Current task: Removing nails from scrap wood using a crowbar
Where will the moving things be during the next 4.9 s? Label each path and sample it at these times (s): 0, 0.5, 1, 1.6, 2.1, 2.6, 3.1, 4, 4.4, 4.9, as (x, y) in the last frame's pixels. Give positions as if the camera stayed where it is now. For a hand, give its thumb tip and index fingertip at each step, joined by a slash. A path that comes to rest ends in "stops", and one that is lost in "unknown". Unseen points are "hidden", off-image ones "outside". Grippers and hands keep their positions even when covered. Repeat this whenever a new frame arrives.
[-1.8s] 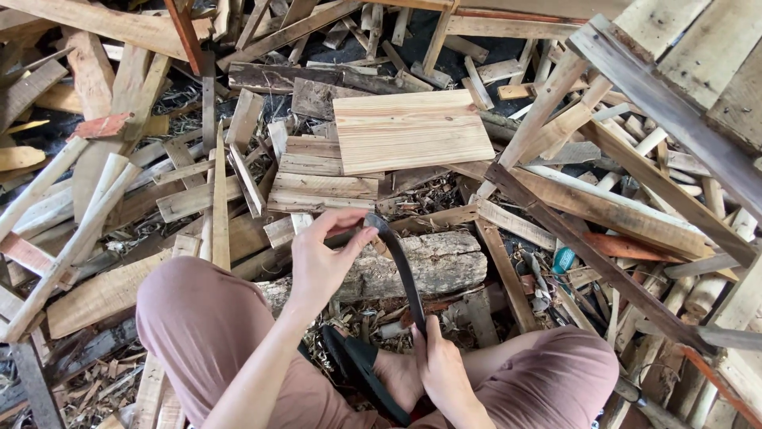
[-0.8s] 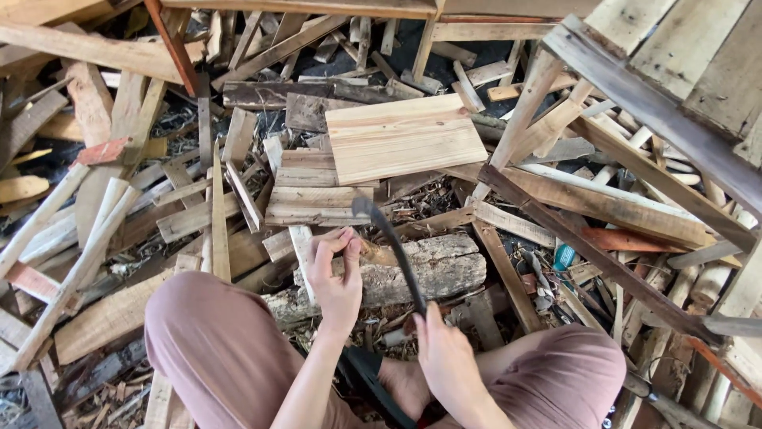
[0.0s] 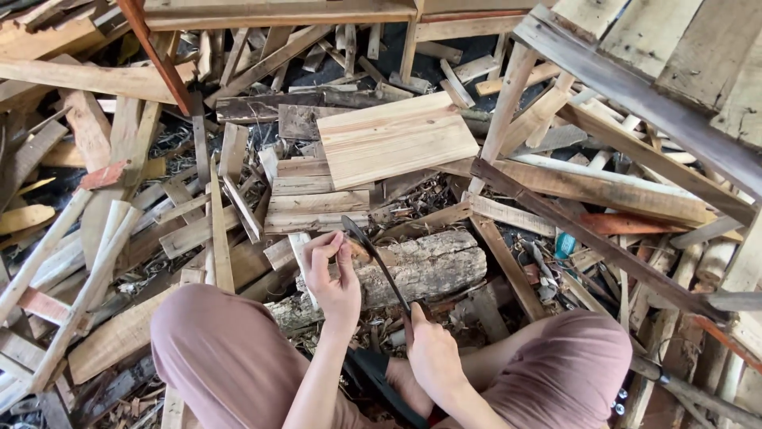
dark hooked metal tool with long handle: (402, 304) (405, 298) (400, 300) (399, 300) (390, 296) (399, 289) (397, 285) (392, 277) (411, 262) (399, 261)
small brown wood stick: (358, 250) (362, 248) (361, 252) (363, 253) (364, 252) (380, 244) (389, 244) (378, 245) stops
left hand: (349, 245)/(343, 241) (352, 243)/(348, 240) (355, 244)/(349, 247) (355, 241)/(350, 241) (349, 225)/(345, 191) (354, 223)/(345, 201) (342, 218)/(321, 201) (326, 208)/(294, 190) (333, 217)/(300, 198) (329, 220)/(310, 209)
right hand: (406, 323)/(414, 316) (411, 330)/(419, 302) (410, 323)/(418, 313) (404, 322)/(413, 300) (400, 328)/(404, 315) (405, 314)/(415, 297) (398, 313)/(410, 294) (408, 299)/(419, 286) (412, 293)/(427, 269) (405, 291)/(412, 281)

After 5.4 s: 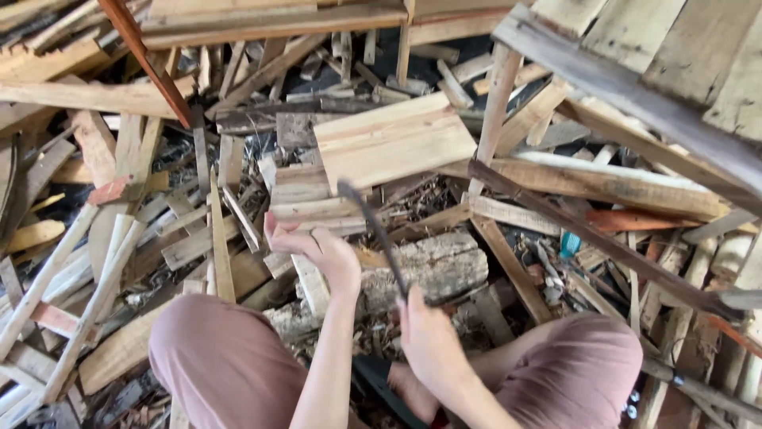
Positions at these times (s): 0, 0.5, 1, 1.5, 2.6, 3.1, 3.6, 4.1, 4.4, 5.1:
dark hooked metal tool with long handle: (398, 279) (401, 278) (400, 280) (400, 281) (415, 255) (413, 262) (404, 287) (415, 297) (413, 297) (422, 281)
small brown wood stick: (370, 259) (371, 258) (367, 256) (364, 256) (367, 239) (376, 242) (377, 234) (377, 227) (372, 217) (391, 222)
left hand: (324, 232)/(299, 225) (320, 231)/(289, 218) (318, 231)/(291, 224) (315, 229)/(293, 223) (325, 225)/(292, 205) (340, 218)/(323, 208) (346, 206)/(332, 202) (333, 185)/(344, 171) (385, 236)/(346, 214) (402, 224)/(378, 180)
right hand: (402, 304)/(412, 287) (404, 307)/(416, 294) (405, 312)/(418, 296) (404, 304)/(415, 287) (413, 295)/(427, 281) (413, 295)/(421, 285) (401, 294)/(409, 283) (411, 326)/(417, 299) (407, 322)/(420, 296) (420, 315)/(428, 276)

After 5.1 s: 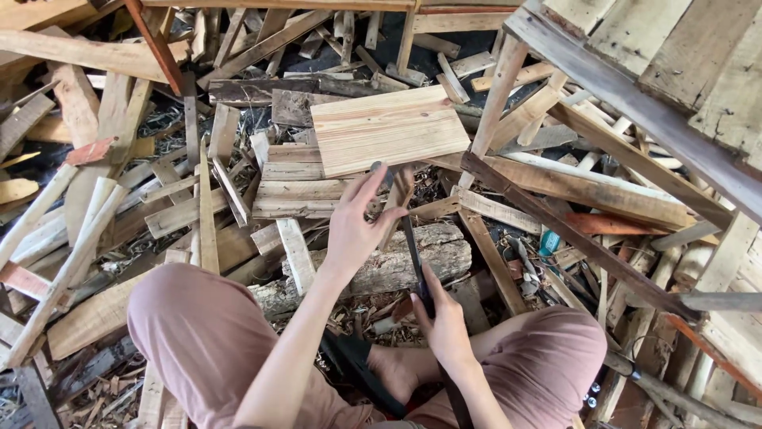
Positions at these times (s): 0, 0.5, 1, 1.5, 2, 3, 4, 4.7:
dark hooked metal tool with long handle: (418, 269) (410, 275) (397, 272) (410, 282) (441, 272) (418, 281) (406, 281) (422, 281)
small brown wood stick: (395, 209) (381, 214) (362, 209) (369, 213) (374, 221) stops
left hand: (406, 211)/(386, 166) (386, 194)/(382, 182) (348, 179)/(343, 169) (361, 197)/(357, 184) (366, 209)/(360, 189) (366, 205)/(358, 200) (372, 201)/(358, 200) (366, 199)/(356, 195)
right hand: (414, 301)/(425, 265) (408, 323)/(421, 277) (415, 350)/(415, 294) (432, 360)/(440, 320) (445, 358)/(462, 315) (432, 352)/(441, 314) (423, 348)/(426, 311) (437, 340)/(445, 308)

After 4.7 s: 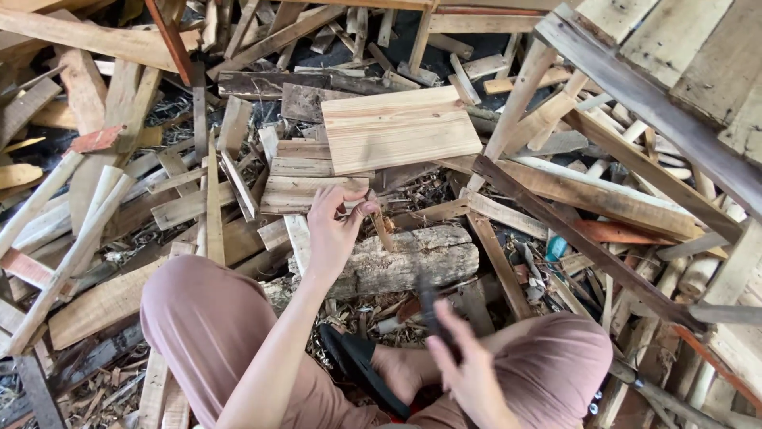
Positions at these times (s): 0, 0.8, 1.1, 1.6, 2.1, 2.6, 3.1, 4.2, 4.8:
dark hooked metal tool with long handle: (425, 286) (409, 286) (404, 284) (409, 283) (442, 269) (411, 290) (410, 284) (509, 226) (412, 284)
small brown wood stick: (380, 225) (376, 216) (374, 220) (374, 216) (373, 224) (373, 218) (376, 236) (386, 247) (389, 247)
left hand: (370, 203)/(361, 199) (375, 199)/(363, 200) (371, 195)/(355, 198) (373, 194)/(359, 194) (369, 194)/(355, 196) (365, 181)/(358, 170) (346, 180)/(330, 148) (361, 184)/(332, 150) (365, 182)/(341, 147)
right hand: (440, 346)/(448, 313) (427, 359)/(438, 319) (430, 348)/(425, 314) (435, 348)/(442, 309) (454, 347)/(465, 300) (428, 358)/(432, 321) (433, 350)/(434, 308) (494, 318)/(516, 273) (435, 340)/(432, 309)

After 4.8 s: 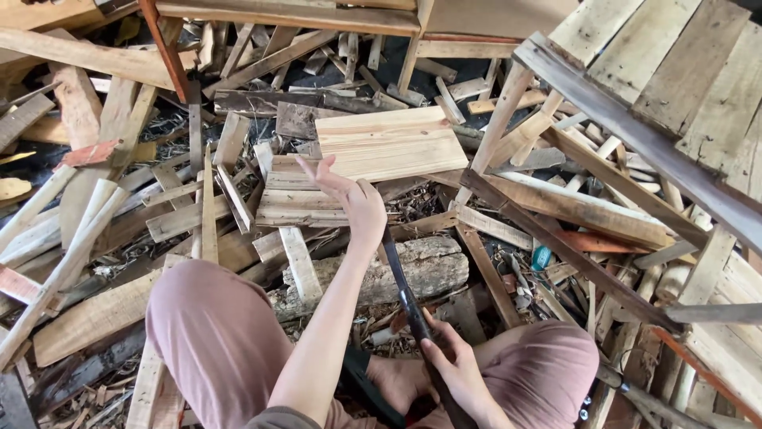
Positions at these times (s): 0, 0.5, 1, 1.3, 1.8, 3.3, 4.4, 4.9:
dark hooked metal tool with long handle: (404, 290) (404, 295) (473, 236) (403, 299) (466, 228) (434, 305) (428, 305) (439, 282)
small brown wood stick: (382, 254) (380, 255) (378, 249) (378, 250) (375, 237) (386, 241) (391, 238) (392, 244)
left hand: (360, 192)/(338, 158) (356, 190)/(331, 161) (353, 187)/(333, 160) (348, 187)/(329, 161) (346, 183)/(307, 172) (360, 178)/(351, 167) (379, 172)/(378, 141) (381, 177)/(386, 141)
right hand: (427, 344)/(423, 314) (417, 353)/(423, 320) (471, 319)/(486, 276) (418, 354)/(423, 322) (465, 314)/(481, 271) (440, 346)/(441, 323) (431, 346)/(438, 310) (443, 334)/(456, 287)

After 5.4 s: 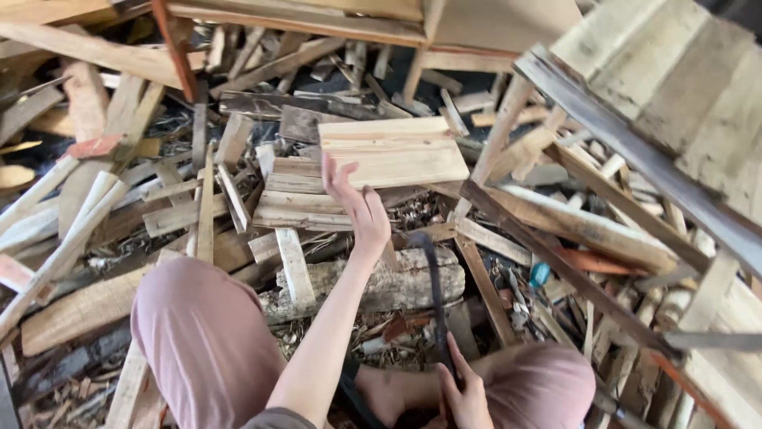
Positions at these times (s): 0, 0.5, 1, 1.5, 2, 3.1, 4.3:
dark hooked metal tool with long handle: (441, 322) (445, 297) (413, 304) (415, 311) (510, 263) (415, 303) (476, 267)
small brown wood stick: (389, 253) (392, 245) (388, 248) (390, 246) (392, 244) (389, 234) (398, 239)
left hand: (374, 186)/(362, 161) (372, 188)/(355, 165) (373, 184)/(357, 162) (377, 179)/(359, 169) (370, 177)/(357, 167) (370, 178)/(358, 161) (382, 165)/(384, 157)
right hand: (439, 365)/(447, 332) (442, 355)/(452, 315) (428, 354)/(431, 313) (424, 355)/(426, 321) (483, 334)/(509, 280) (421, 349)/(420, 316) (471, 322)/(489, 274)

